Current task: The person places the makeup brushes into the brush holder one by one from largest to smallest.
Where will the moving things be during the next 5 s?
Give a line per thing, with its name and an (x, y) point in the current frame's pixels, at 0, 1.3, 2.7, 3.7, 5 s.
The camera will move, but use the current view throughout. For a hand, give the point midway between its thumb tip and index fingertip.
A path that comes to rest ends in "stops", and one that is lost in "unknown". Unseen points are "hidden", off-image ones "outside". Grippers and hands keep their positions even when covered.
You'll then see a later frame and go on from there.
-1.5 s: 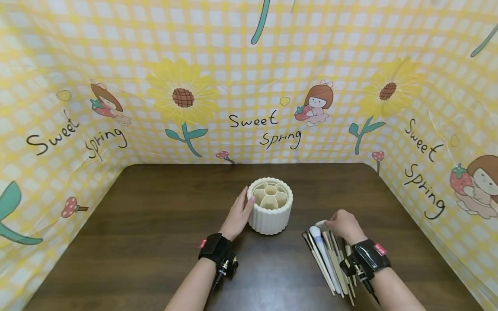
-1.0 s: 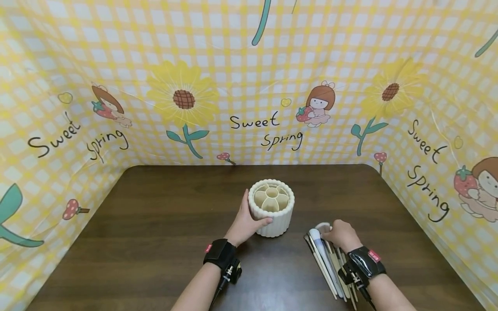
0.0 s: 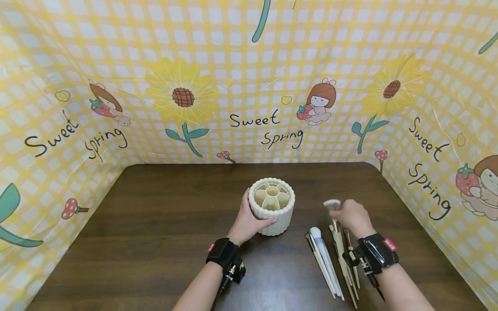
cream ribbed rotating brush holder: (272, 206) (270, 210) (255, 226) stops
large fluffy brush with beige handle: (336, 226) (322, 165) (270, 198) (271, 203) (276, 210)
left hand: (254, 202) (251, 205) (237, 221) stops
right hand: (326, 215) (319, 153) (266, 190) (264, 197) (311, 223)

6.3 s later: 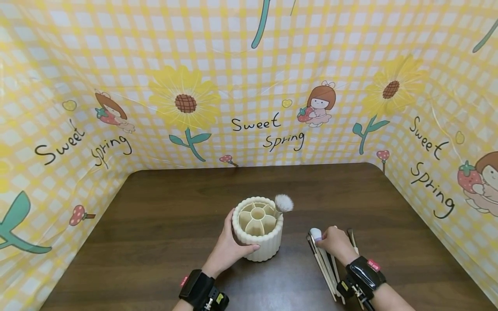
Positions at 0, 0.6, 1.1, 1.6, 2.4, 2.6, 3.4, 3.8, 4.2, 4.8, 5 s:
white brush with lavender handle: (326, 257) (331, 241) (339, 213) (336, 189) (304, 185) (295, 189) (279, 213) (279, 219) stops
right hand: (313, 243) (318, 225) (328, 194) (334, 172) (300, 174) (289, 182) (275, 212) (274, 217) (271, 215) (267, 214) (267, 215)

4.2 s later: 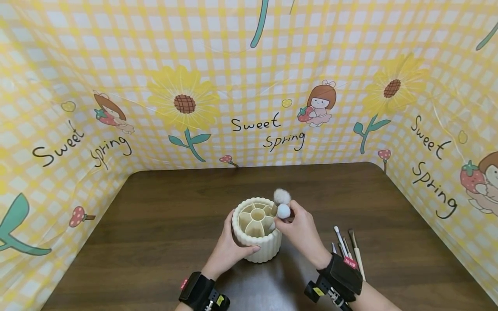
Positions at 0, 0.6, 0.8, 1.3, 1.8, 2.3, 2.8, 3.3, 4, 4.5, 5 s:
right hand: (271, 216) (267, 215) (267, 216) (269, 202) (246, 226) (249, 227) (252, 228) (253, 227) (254, 227) (257, 226) (260, 223)

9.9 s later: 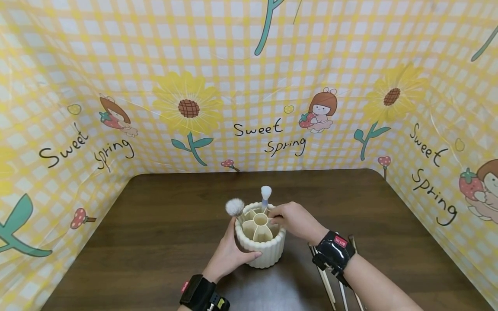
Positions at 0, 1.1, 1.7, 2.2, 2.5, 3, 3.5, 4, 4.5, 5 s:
small dark-bristled brush with beige handle: (353, 244) (353, 244) (353, 244) (353, 244) (360, 265) (359, 265) (361, 233) (352, 194) (329, 184) (295, 195)
right hand: (261, 222) (316, 208) (337, 228) (348, 241) (346, 244) (342, 243) (343, 212) (340, 176) (324, 171) (293, 181)

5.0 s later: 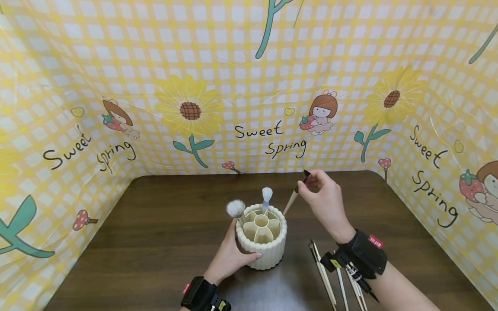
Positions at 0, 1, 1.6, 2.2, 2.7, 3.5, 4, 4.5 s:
small dark-bristled brush with beige handle: (295, 194) (280, 207) (277, 213) (278, 214) (280, 209) stops
right hand: (293, 182) (274, 200) (270, 208) (273, 206) (264, 217) (259, 231) stops

